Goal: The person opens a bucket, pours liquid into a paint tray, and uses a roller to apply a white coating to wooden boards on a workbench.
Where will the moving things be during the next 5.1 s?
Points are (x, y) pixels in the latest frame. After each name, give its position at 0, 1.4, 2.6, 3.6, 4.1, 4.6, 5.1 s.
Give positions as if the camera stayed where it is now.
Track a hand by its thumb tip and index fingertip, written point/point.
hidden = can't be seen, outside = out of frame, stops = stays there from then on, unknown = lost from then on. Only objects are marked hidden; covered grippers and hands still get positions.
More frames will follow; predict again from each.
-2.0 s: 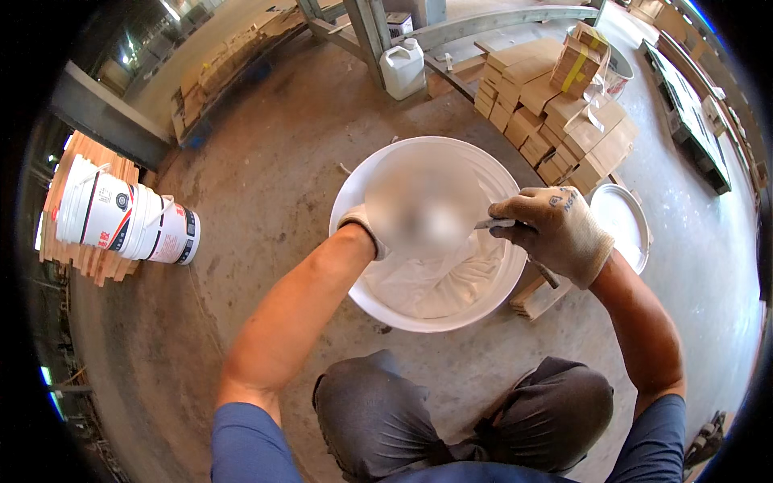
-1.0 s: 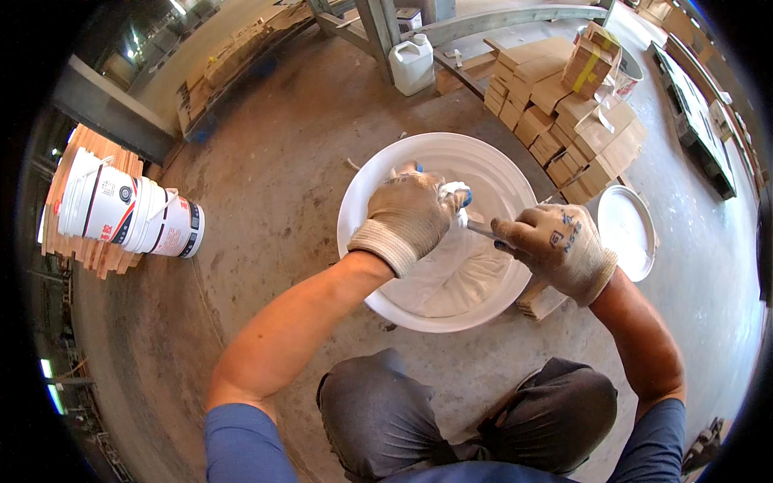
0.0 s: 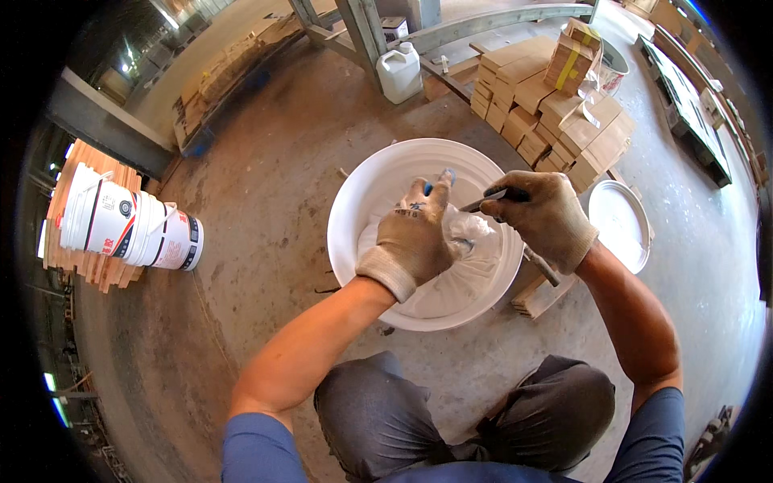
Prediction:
white plastic bucket liner bag: (459, 251) (444, 256) (430, 244) (430, 242) (426, 238) (429, 246) (432, 240)
metal tube with wire hook: (486, 200) (468, 185) (499, 175) (515, 208) (494, 180) (478, 175) (472, 170)
white tie string: (342, 173) (342, 173) (342, 173) (377, 173) (328, 158) (435, 191) (427, 205)
left hand: (458, 230)/(449, 182) (449, 208)/(447, 197) (326, 150)/(318, 135) (380, 194)/(382, 188) (326, 142)/(323, 118) (426, 195)/(441, 192) (421, 210)/(440, 198)
right hand: (489, 208)/(490, 202) (483, 254)/(490, 235) (459, 207)/(463, 209) (468, 228)/(478, 225) (455, 208)/(461, 207) (442, 211)/(446, 201) (439, 209)/(449, 210)

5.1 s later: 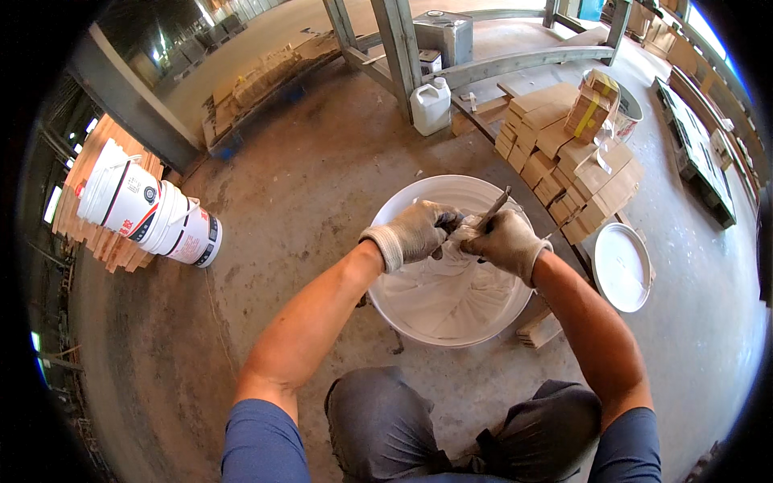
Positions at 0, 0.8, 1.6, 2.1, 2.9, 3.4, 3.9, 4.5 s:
white plastic bucket liner bag: (453, 268) (453, 270) (455, 255) (452, 252) (460, 261) (455, 268) (452, 279) (464, 276)
metal tube with wire hook: (495, 208) (491, 208) (490, 191) (492, 190) (491, 192) (484, 204) (441, 302) (449, 334)
white tie string: (452, 235) (455, 233) (469, 252) (477, 281) (474, 254) (445, 222) (454, 270) (466, 270)
left hand: (446, 240)/(463, 230) (455, 232)/(474, 224) (464, 267)/(460, 267) (467, 282)/(461, 281) (475, 264)/(479, 259) (447, 223)/(450, 239) (455, 274)/(455, 270) (464, 306)/(460, 298)
right hand: (463, 240)/(471, 242) (466, 244)/(468, 236) (465, 221)/(470, 231) (469, 217)/(468, 226) (468, 222)/(467, 232) (464, 235)/(476, 240) (471, 291)/(464, 278) (466, 246)/(461, 237)

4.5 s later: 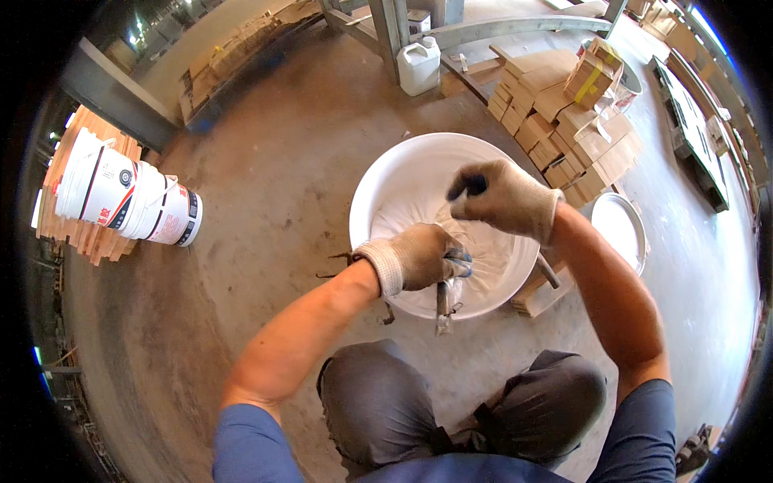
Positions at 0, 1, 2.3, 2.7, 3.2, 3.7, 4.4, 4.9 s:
white plastic bucket liner bag: (457, 242) (453, 242) (444, 255) (446, 251) (445, 244) (444, 242) (443, 245) (449, 247)
metal tube with wire hook: (443, 304) (425, 281) (412, 286) (432, 286) (430, 280) (427, 281) (455, 252) (475, 253)
white tie string: (460, 235) (457, 230) (444, 227) (439, 231) (443, 239) (442, 250) (447, 226) (460, 228)
left hand: (458, 274)/(453, 264) (448, 239)/(441, 231) (446, 226)/(456, 211) (429, 232)/(444, 216) (432, 251)/(430, 238) (424, 252)/(438, 243) (445, 224)/(451, 225) (450, 232)/(449, 231)
right hand: (460, 209)/(454, 199) (489, 181)/(496, 162) (419, 252)/(419, 249) (436, 247)/(438, 253) (441, 238)/(448, 256) (446, 252)/(450, 255) (458, 237)/(462, 225) (476, 237)/(477, 225)

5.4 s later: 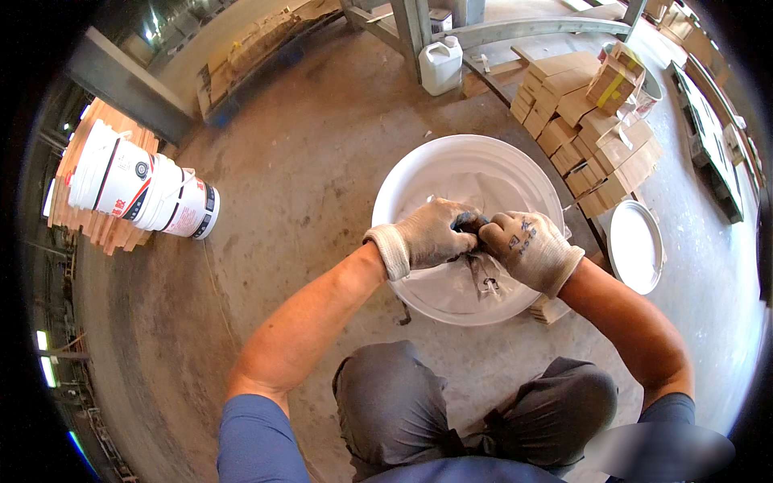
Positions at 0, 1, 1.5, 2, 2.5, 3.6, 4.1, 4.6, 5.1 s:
metal tube with wire hook: (482, 275) (487, 249) (487, 245) (484, 228) (440, 263) (443, 276) (447, 254) (449, 266) (450, 264)
white tie string: (479, 235) (475, 226) (475, 219) (470, 219) (456, 233) (469, 230) (465, 219) (470, 217) (477, 227)
left hand: (473, 244)/(483, 230) (471, 225)/(476, 224) (463, 218)/(466, 202) (464, 256)/(483, 204) (452, 263)/(458, 248) (457, 245)/(456, 240) (453, 218)/(449, 219) (453, 221)/(454, 214) (462, 230)/(464, 215)
right hand: (488, 250)/(491, 240) (483, 235)/(488, 217) (488, 229)/(491, 215) (479, 224)/(485, 212) (478, 234)/(471, 224) (466, 239)/(467, 229) (469, 225)/(468, 229) (464, 216)/(463, 225) (465, 236)/(460, 241)

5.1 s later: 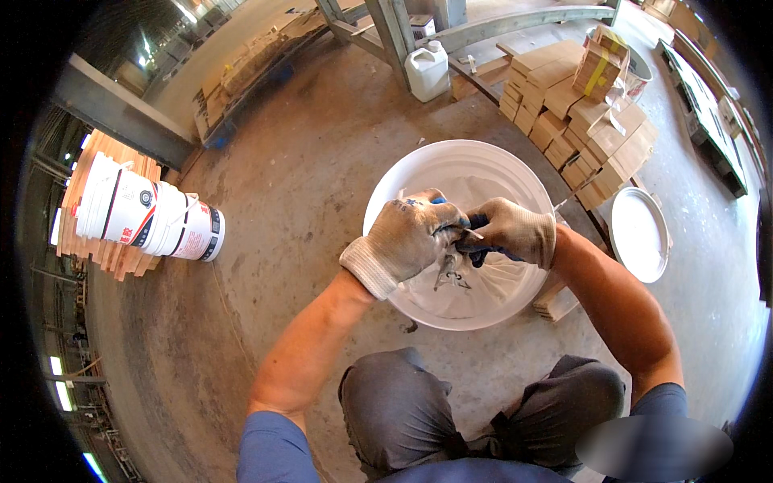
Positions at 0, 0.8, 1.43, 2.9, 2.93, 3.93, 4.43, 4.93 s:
metal tube with wire hook: (443, 270) (437, 273) (458, 250) (459, 245) (460, 245) (437, 288) (440, 303) (437, 315)
white tie string: (467, 232) (475, 222) (458, 231) (457, 222) (457, 222) (460, 254) (469, 267) (462, 264)
left hand: (452, 236)/(453, 221) (462, 246)/(474, 229) (444, 234)/(449, 222) (456, 223)/(459, 214) (455, 224)/(458, 215) (428, 244)/(432, 238) (435, 292)/(454, 278) (436, 300)/(453, 291)
right hand: (455, 242)/(453, 247) (458, 228)/(452, 231) (470, 236)/(465, 225) (467, 237)/(463, 227) (467, 235)/(464, 225) (488, 287)/(493, 283) (492, 277)/(497, 274) (490, 253)/(495, 248)

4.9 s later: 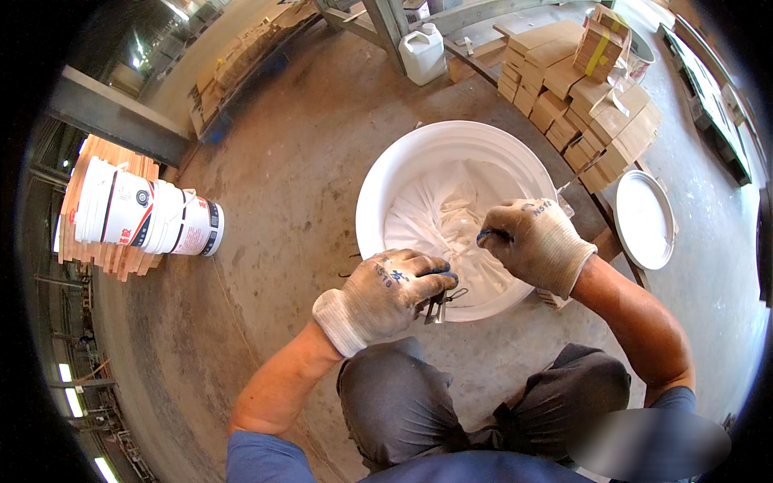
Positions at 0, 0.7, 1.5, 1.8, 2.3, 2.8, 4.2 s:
white plastic bucket liner bag: (453, 232) (460, 236) (461, 231) (463, 234) (469, 237) (468, 235) (462, 234)
metal tube with wire hook: (436, 304) (438, 288) (522, 220) (529, 222) (520, 217) (526, 203) (519, 233)
left hand: (434, 290)/(452, 279) (402, 255)/(433, 229) (481, 219)/(481, 222) (490, 227)/(487, 224) (469, 244)/(490, 196) (497, 216)/(500, 203) (482, 235)/(482, 235)
right hand: (490, 239)/(495, 233) (537, 193)/(541, 194) (564, 214)/(561, 210) (556, 221)/(557, 208) (549, 226)/(549, 212) (544, 229)/(544, 205) (577, 225)/(575, 217)

